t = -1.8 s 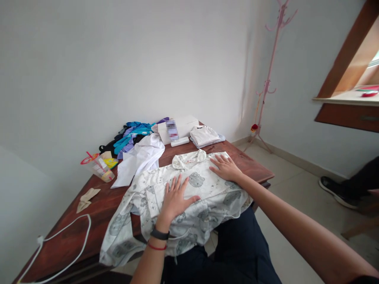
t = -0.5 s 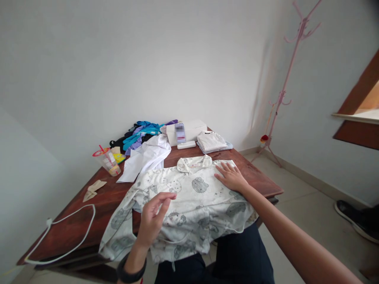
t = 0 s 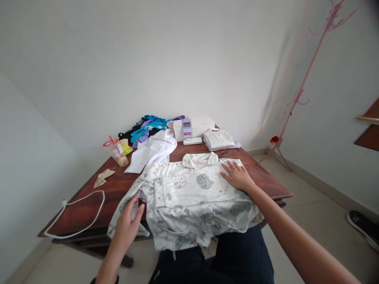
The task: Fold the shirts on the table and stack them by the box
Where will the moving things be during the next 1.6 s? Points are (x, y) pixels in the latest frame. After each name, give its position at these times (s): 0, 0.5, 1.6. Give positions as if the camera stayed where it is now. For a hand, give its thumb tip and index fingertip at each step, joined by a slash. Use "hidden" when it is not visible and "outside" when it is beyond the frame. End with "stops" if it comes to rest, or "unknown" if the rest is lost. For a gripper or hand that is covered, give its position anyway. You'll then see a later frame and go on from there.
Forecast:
left hand: (145, 206)/(142, 196) (145, 196)/(122, 184) (126, 200)/(133, 191)

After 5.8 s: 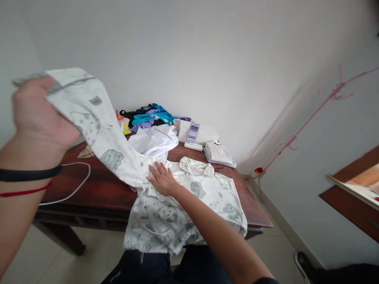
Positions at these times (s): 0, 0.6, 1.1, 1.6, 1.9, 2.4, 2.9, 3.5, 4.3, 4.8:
white shirt with grey cartoon print: (175, 197) (185, 201) (190, 203) (188, 204) (189, 204) (192, 205) (184, 207) (181, 206) (184, 205) (183, 203)
right hand: (148, 178)/(149, 166) (218, 184)/(208, 185) (229, 184)/(226, 179) (233, 191)/(233, 186) (234, 194)/(238, 195) (229, 194)/(232, 197) (203, 189)/(205, 187) (208, 205)/(213, 200) (209, 204)/(210, 200) (210, 203)/(210, 200)

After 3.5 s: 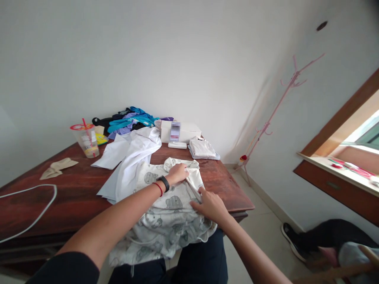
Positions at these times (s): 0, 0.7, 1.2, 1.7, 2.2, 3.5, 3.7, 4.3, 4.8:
white shirt with grey cartoon print: (168, 209) (171, 207) (170, 205) (172, 194) (172, 201) (168, 202) stops
left hand: (190, 175)/(189, 172) (195, 161)/(192, 158) unknown
right hand: (193, 202)/(199, 196) (195, 201)/(196, 197) (196, 200)/(196, 197) (197, 166)/(197, 163) (199, 200)/(202, 194) (185, 207)/(183, 186) (185, 215)/(181, 192) (190, 222)/(182, 199) (203, 196)/(200, 188)

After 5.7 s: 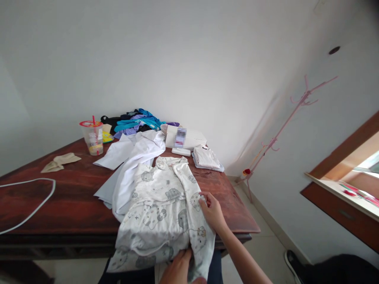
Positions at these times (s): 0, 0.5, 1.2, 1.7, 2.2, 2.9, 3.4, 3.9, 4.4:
white shirt with grey cartoon print: (167, 213) (167, 214) (166, 212) (165, 212) (166, 211) (180, 208) (178, 211) (190, 212) (194, 211)
right hand: (201, 199)/(199, 195) (201, 199)/(198, 196) (179, 202)/(179, 188) (179, 202)/(179, 187) unknown

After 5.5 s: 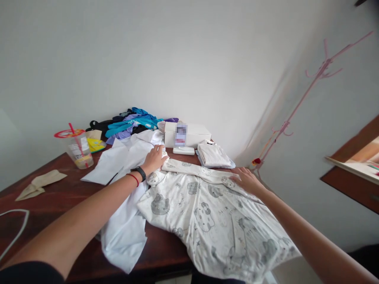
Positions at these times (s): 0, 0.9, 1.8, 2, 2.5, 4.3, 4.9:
white shirt with grey cartoon print: (207, 211) (219, 207) (222, 207) (224, 205) (213, 198) (222, 201) (195, 198)
left hand: (167, 158)/(166, 151) (172, 198)/(179, 198) (153, 195)/(162, 195) (162, 176)/(165, 177) (165, 172)/(166, 169) (211, 195)/(206, 179) (199, 180)/(196, 172)

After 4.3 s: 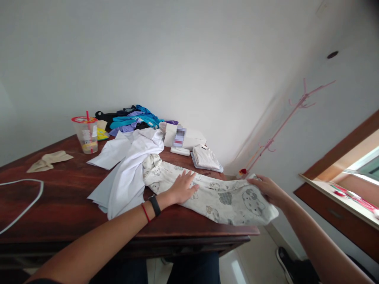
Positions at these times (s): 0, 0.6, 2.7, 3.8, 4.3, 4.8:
white shirt with grey cartoon print: (208, 194) (187, 189) (194, 197) (190, 194) stops
left hand: (201, 186)/(198, 175) (193, 174)/(190, 169) (174, 191)/(178, 188) (183, 182)/(182, 167) (187, 189)/(184, 179) (182, 187)/(183, 179)
right hand: (246, 180)/(247, 181) (205, 170)/(203, 168) (217, 198)/(209, 197) (201, 187)/(205, 178) (183, 192)/(184, 180) (187, 190)/(184, 180)

